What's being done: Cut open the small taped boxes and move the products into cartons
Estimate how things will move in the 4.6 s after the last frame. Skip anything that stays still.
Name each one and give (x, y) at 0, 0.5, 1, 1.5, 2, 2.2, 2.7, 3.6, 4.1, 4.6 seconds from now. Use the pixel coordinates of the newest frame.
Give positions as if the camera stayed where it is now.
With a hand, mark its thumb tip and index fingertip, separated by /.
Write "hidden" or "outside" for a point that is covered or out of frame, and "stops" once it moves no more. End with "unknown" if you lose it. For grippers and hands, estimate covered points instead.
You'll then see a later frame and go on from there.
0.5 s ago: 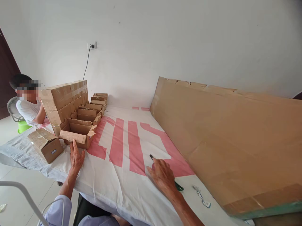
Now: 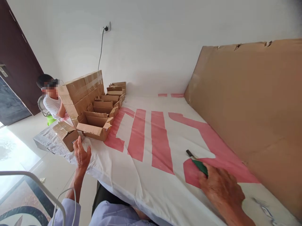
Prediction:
small taped cardboard box: (66, 135) (69, 135) (69, 137) (69, 138) (88, 152) (94, 156) (113, 156) (133, 153) stops
green utility knife: (212, 178) (205, 169) (203, 171) (203, 170) (212, 177) (212, 177) (212, 177) (212, 177) (212, 177) (200, 166)
left hand: (88, 145)/(80, 135) (71, 138)/(60, 132) (62, 132)/(58, 132) (61, 132)/(54, 129) (77, 144)/(71, 142) (81, 148)/(76, 147) (95, 149)/(95, 143) (110, 144)/(112, 141) (112, 149)/(112, 145) (113, 148)/(114, 144)

